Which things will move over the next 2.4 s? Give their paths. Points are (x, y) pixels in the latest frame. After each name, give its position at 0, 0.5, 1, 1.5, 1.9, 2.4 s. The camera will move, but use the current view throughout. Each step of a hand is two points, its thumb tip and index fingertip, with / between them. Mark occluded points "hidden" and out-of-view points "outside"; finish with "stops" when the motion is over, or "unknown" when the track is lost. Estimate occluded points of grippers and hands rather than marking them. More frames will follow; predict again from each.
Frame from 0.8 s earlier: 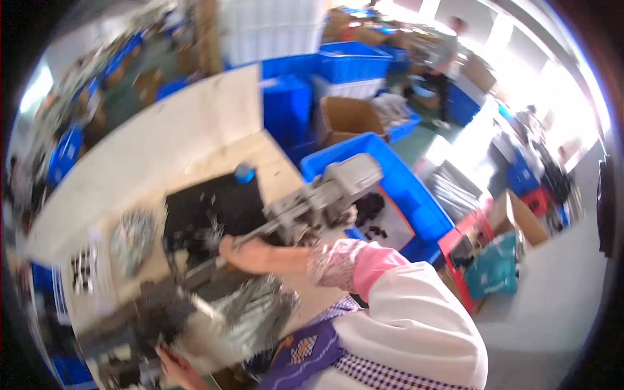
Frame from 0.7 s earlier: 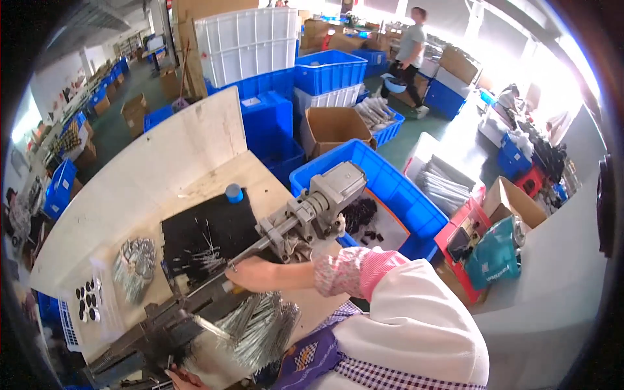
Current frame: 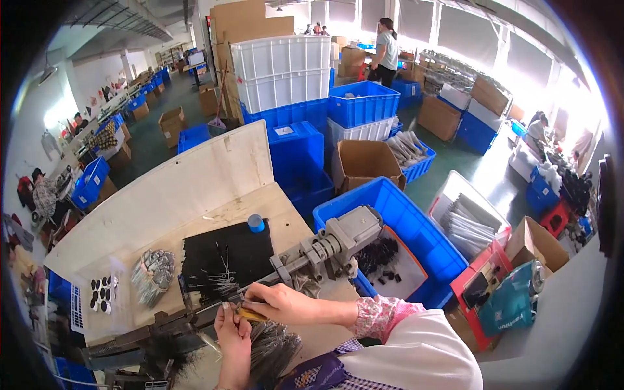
small yellow-brown bristle clamp: (252, 314) (267, 276) (228, 295) (225, 296) (214, 297) (211, 301)
left hand: (224, 304)/(232, 307) (227, 294)/(238, 298) (217, 301)/(230, 305) (203, 305)/(233, 286) (198, 312)/(228, 288) (187, 316)/(214, 295)
right hand: (247, 308)/(249, 301) (253, 270)/(253, 265) (223, 292)/(222, 290) (224, 289)/(223, 287) (236, 300)/(219, 292) (220, 291)/(217, 290)

